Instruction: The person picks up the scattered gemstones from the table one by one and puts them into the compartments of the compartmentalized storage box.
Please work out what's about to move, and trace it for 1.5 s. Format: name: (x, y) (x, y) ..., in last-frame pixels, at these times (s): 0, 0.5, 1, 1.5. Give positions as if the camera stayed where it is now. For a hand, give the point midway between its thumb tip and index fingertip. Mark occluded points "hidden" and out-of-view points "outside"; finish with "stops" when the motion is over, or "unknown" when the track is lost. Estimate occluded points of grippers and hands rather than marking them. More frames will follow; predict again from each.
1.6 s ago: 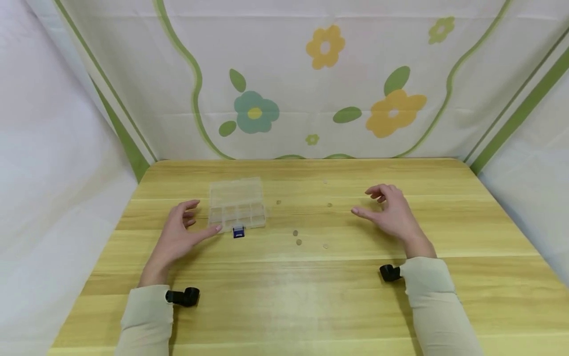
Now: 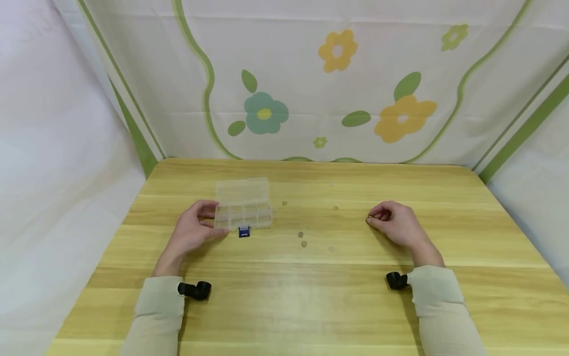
dark amber gemstone: (368, 218) (360, 219) (329, 212) (298, 207)
right hand: (370, 220) (365, 219) (333, 213) (300, 209)

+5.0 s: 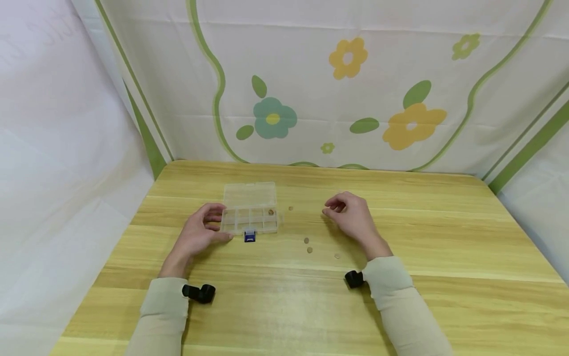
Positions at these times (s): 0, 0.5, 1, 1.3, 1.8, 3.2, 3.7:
small tan gemstone: hidden (342, 215) (342, 215) (342, 215) (341, 217) (309, 212) (277, 216)
right hand: (325, 209) (345, 212) (344, 218) (344, 218) (343, 217) (310, 214) (277, 220)

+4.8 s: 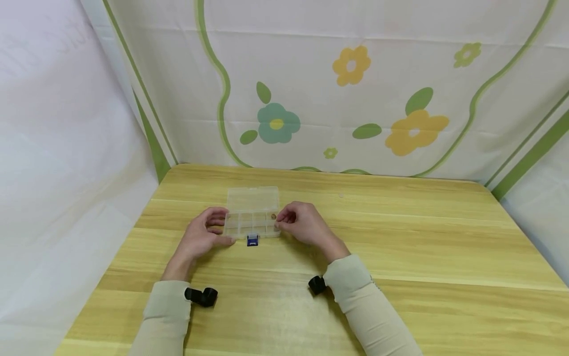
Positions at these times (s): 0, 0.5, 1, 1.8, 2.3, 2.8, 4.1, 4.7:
light brown gemstone: hidden hidden hidden (292, 212) (292, 212) (293, 212) (285, 209) (273, 214)
right hand: (276, 226) (276, 226) (282, 225) (302, 225) (298, 218) (294, 214) (285, 210) (274, 215)

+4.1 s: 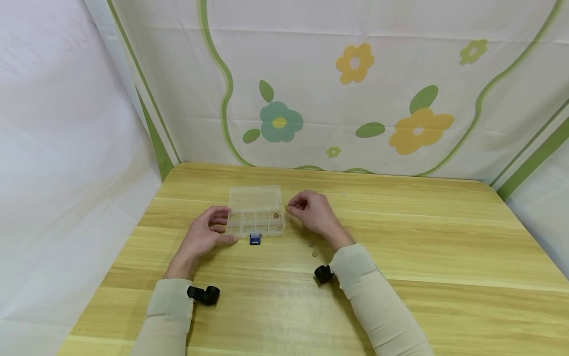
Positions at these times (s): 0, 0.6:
light brown gemstone: (287, 208) (275, 213)
right hand: (288, 209) (276, 214)

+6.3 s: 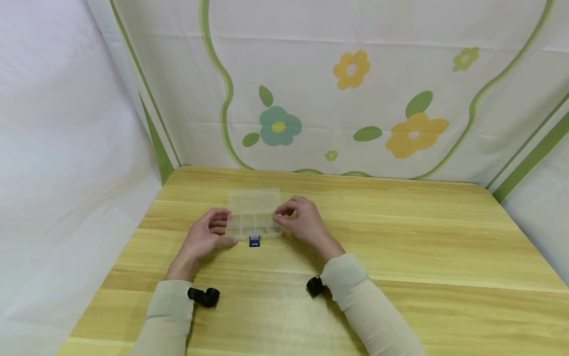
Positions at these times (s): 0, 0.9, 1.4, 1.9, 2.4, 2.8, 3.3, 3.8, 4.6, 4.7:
gray-brown gemstone: (275, 216) (264, 216) stops
right hand: (274, 218) (263, 218) (265, 219) (274, 218) (295, 226) (312, 235) (330, 244) (343, 251) (341, 260) (341, 260)

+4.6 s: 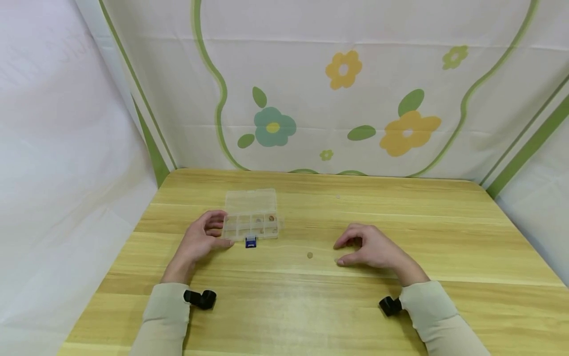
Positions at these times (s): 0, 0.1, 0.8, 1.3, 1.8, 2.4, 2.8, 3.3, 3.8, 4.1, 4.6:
pale translucent gemstone: (337, 259) (337, 259) (333, 257) (326, 241) (298, 222) (274, 217) (264, 220) (256, 221) (246, 225) (244, 227) (242, 230)
right hand: (337, 258) (337, 258) (333, 261) (326, 245) (298, 224) (273, 221) (264, 223) (257, 224) (245, 228) (244, 229) (242, 232)

